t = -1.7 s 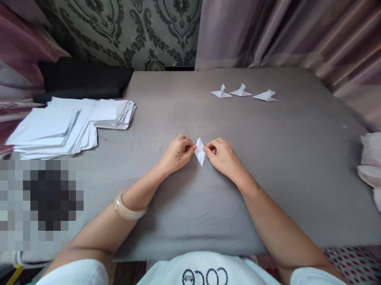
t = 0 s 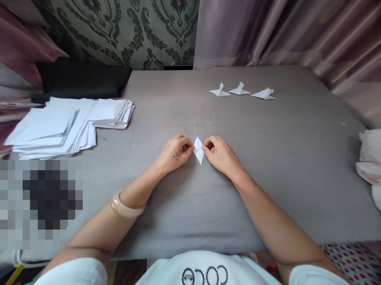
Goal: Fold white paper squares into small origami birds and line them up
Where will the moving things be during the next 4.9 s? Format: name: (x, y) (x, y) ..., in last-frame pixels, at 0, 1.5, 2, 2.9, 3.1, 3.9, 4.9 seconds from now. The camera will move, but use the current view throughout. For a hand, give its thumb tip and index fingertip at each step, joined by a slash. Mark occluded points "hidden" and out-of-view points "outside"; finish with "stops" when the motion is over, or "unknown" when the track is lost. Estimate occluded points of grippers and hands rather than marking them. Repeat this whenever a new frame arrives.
folded white paper piece: (198, 150) (199, 150) (200, 146) (194, 133) (192, 131) (195, 142) (195, 142)
left hand: (193, 148)/(192, 151) (192, 148)/(193, 149) (197, 146)/(195, 146) (196, 138)/(196, 135) (192, 136)/(193, 136) (193, 145)/(192, 146) (191, 146)/(190, 149)
right hand: (205, 147)/(204, 148) (205, 147)/(206, 149) (200, 148)/(201, 142) (195, 140)/(197, 139) (197, 139)/(199, 128) (202, 144)/(200, 147) (200, 143)/(202, 147)

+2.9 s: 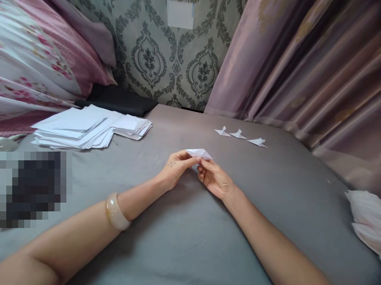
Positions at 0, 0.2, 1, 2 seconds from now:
folded white paper piece: (199, 154) (197, 153) (197, 165) (196, 166)
left hand: (201, 158)/(200, 157) (197, 157)/(197, 157) (195, 166)/(194, 168) (193, 168)/(190, 171)
right hand: (199, 160)/(201, 161) (201, 160)/(203, 152) (204, 167)/(201, 171) (201, 168)/(201, 172)

